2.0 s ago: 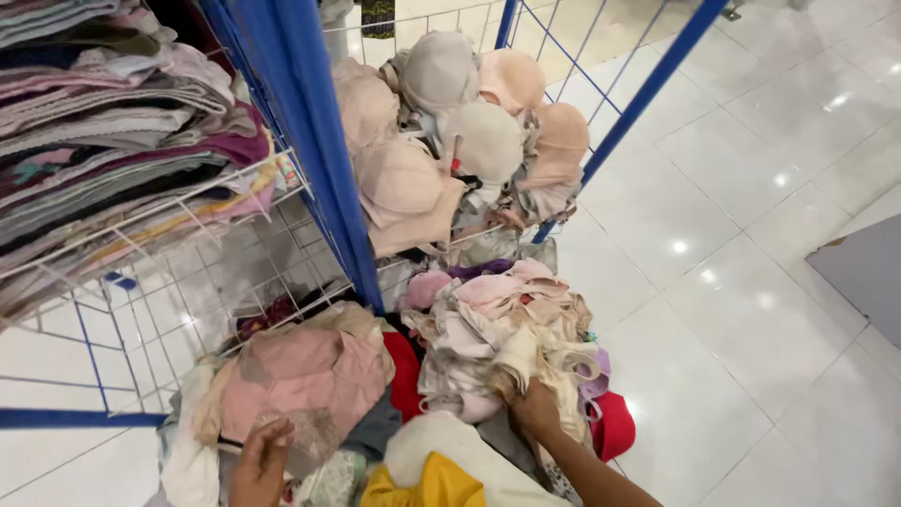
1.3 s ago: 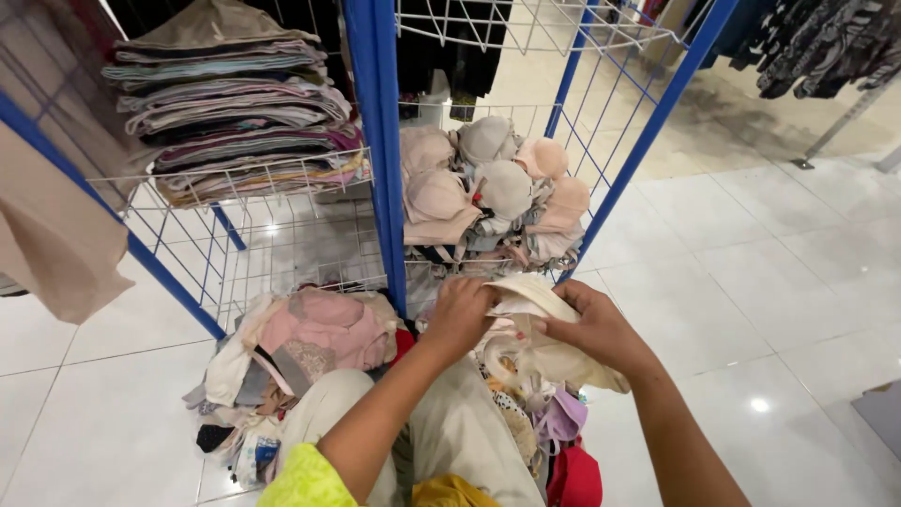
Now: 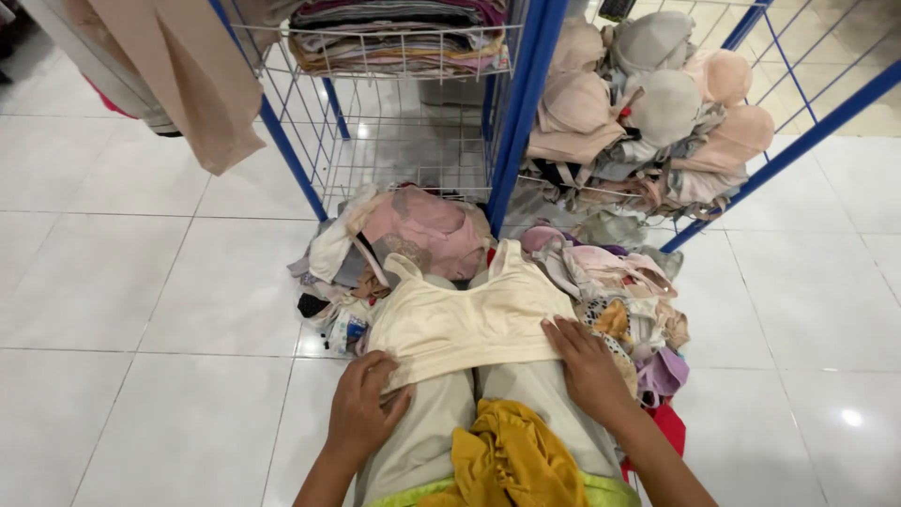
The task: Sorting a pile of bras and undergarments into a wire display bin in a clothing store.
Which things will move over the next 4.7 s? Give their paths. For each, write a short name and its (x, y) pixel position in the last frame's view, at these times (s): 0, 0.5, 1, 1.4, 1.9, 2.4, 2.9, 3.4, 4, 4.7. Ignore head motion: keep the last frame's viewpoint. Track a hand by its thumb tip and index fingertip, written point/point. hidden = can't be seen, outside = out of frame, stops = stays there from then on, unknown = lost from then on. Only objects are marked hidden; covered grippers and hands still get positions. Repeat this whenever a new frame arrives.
cream sports bra: (469, 327) (487, 322) stops
yellow leopard-print bra: (610, 327) (608, 317) (606, 318) (679, 242) (528, 249) (504, 267) (481, 229) (474, 310) (475, 298) (475, 298)
left hand: (407, 389)/(392, 368) (354, 284)/(372, 279) (480, 313)/(481, 298) (487, 304)/(491, 284) (441, 220)/(414, 184) (440, 259)/(429, 199) (363, 271)/(383, 240) (372, 363)/(397, 333) (446, 294)/(453, 263) (467, 295)/(466, 275)
right hand: (573, 367)/(549, 323) (589, 362)/(605, 344) (626, 326)/(629, 317) (715, 232)/(717, 219) (575, 200)/(583, 182) (519, 218)/(524, 197) (601, 214)/(592, 199) (589, 324)/(563, 284) (643, 304)/(649, 299) (632, 294)/(638, 299)

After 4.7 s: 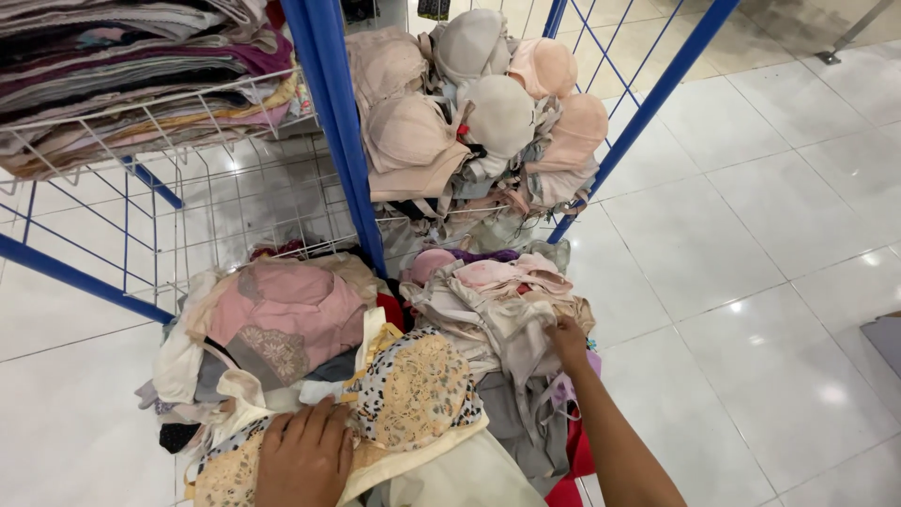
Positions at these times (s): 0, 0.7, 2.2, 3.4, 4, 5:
white dotted padded bra: (518, 331) (488, 305) (343, 416) (356, 458) (326, 501) outside
pale pink mesh bra with white lace band: hidden hidden hidden hidden (538, 432) (546, 359)
left hand: (347, 433)/(341, 406) (314, 426)/(263, 371) (260, 392)/(188, 369) outside outside (310, 466)/(292, 427)
right hand: (544, 324)/(552, 326) (579, 240)/(572, 218) (477, 375)/(460, 357) (520, 370)/(494, 364) (379, 463)/(385, 398) (556, 388)/(556, 380)

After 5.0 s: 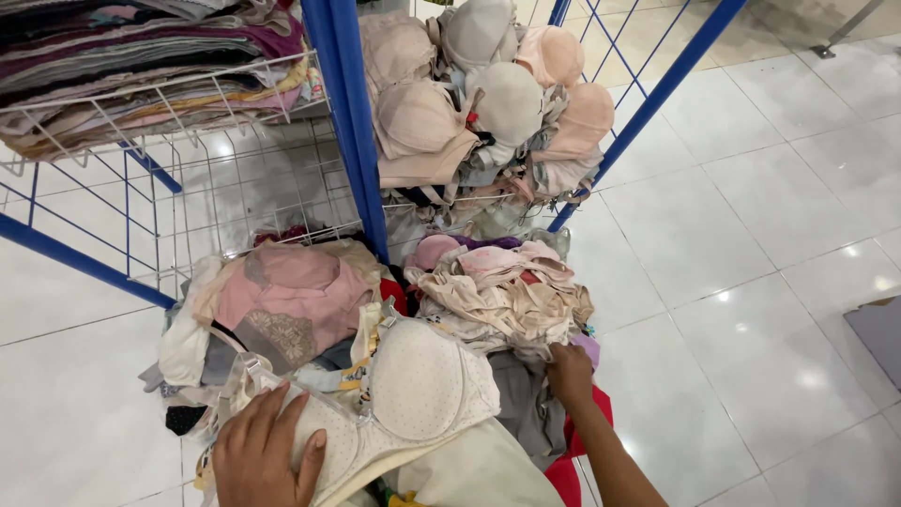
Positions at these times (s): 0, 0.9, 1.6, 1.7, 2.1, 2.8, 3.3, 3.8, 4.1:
pale pink mesh bra with white lace band: (542, 335) (510, 348) (378, 368) (366, 380) (364, 379) (363, 338) (323, 328) (325, 376) (337, 402)
left hand: (320, 432)/(301, 396) (338, 463)/(288, 412) (328, 444)/(268, 406) (330, 449)/(291, 420) (367, 465)/(310, 432) (235, 404)/(224, 392) (188, 373)/(143, 374) outside/(135, 498) outside
right hand: (552, 363)/(552, 355) (548, 117)/(502, 11) (477, 297)/(494, 266) (466, 319)/(467, 287) (474, 356)/(462, 345) (456, 297)/(458, 289) (410, 281)/(419, 230) (475, 316)/(451, 306) (503, 367)/(459, 350)

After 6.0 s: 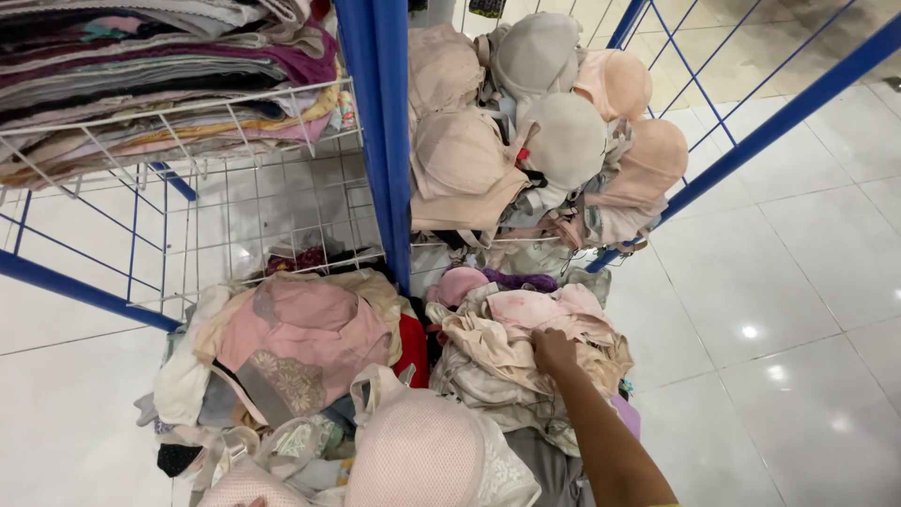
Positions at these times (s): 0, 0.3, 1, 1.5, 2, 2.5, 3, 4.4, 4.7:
pink floral bra: (542, 307) (542, 307) (515, 386) (557, 349) (348, 445) (264, 383) (349, 482) (369, 444) (369, 444)
pale peach wide-band lace bra: hidden hidden (550, 325) (550, 325) (550, 325) (550, 325) (550, 325) (547, 307) (551, 306)
right hand: (535, 343)/(532, 338) (537, 356)/(535, 349) (557, 362)/(564, 331) (607, 344)/(604, 316) outside/(326, 476) (424, 334)/(411, 325) (488, 455)/(441, 443) (539, 326)/(539, 312) (533, 338)/(526, 324)

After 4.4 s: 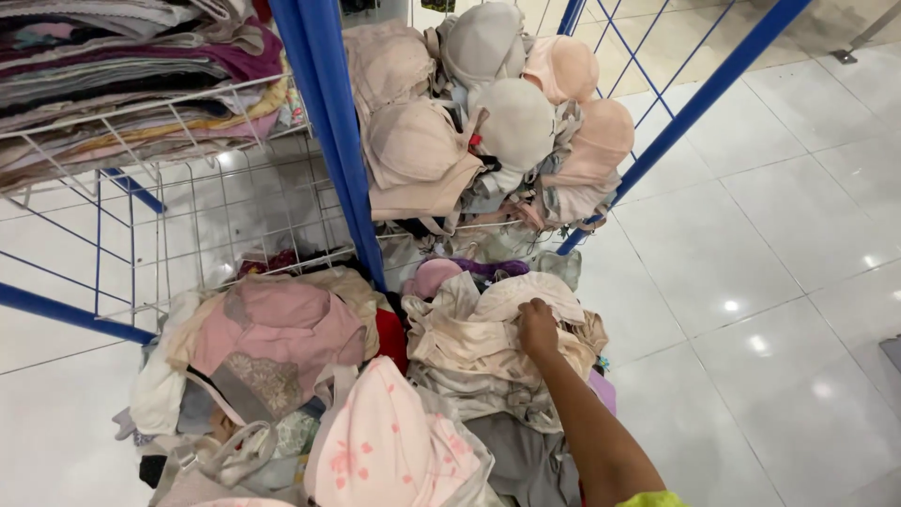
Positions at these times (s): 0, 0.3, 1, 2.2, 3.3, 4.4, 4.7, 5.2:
pale peach wide-band lace bra: (528, 299) (533, 296) (568, 331) (209, 479) outside outside stops
beige lace bra: (472, 345) (472, 345) (472, 345) (472, 345) (472, 345) (501, 368) (517, 358) outside
right hand: (521, 317)/(520, 304) (517, 330)/(509, 317) (591, 251)/(598, 249) (478, 268)/(460, 244) outside/(433, 500) (504, 395)/(505, 387) (550, 345)/(539, 341) unknown

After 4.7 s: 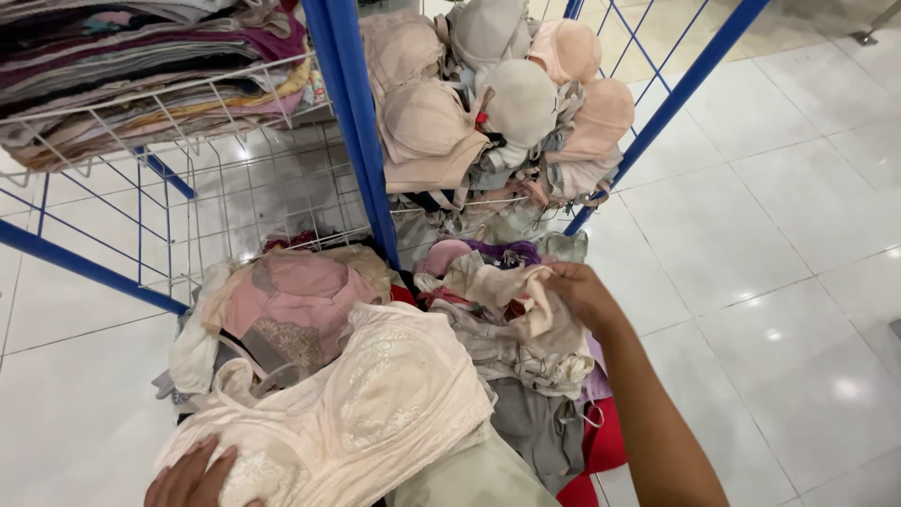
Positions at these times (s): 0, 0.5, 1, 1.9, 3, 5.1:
beige lace bra: (514, 296) outside outside (396, 359) (326, 432) (324, 449)
left hand: (258, 495)/(229, 453) (275, 464)/(227, 435) (272, 409)/(162, 376) (142, 342)/(156, 302) outside outside
right hand: (542, 281)/(532, 279) (335, 238)/(364, 296) (295, 468)/(278, 395) (697, 174)/(691, 160) (532, 337)/(493, 308) unknown

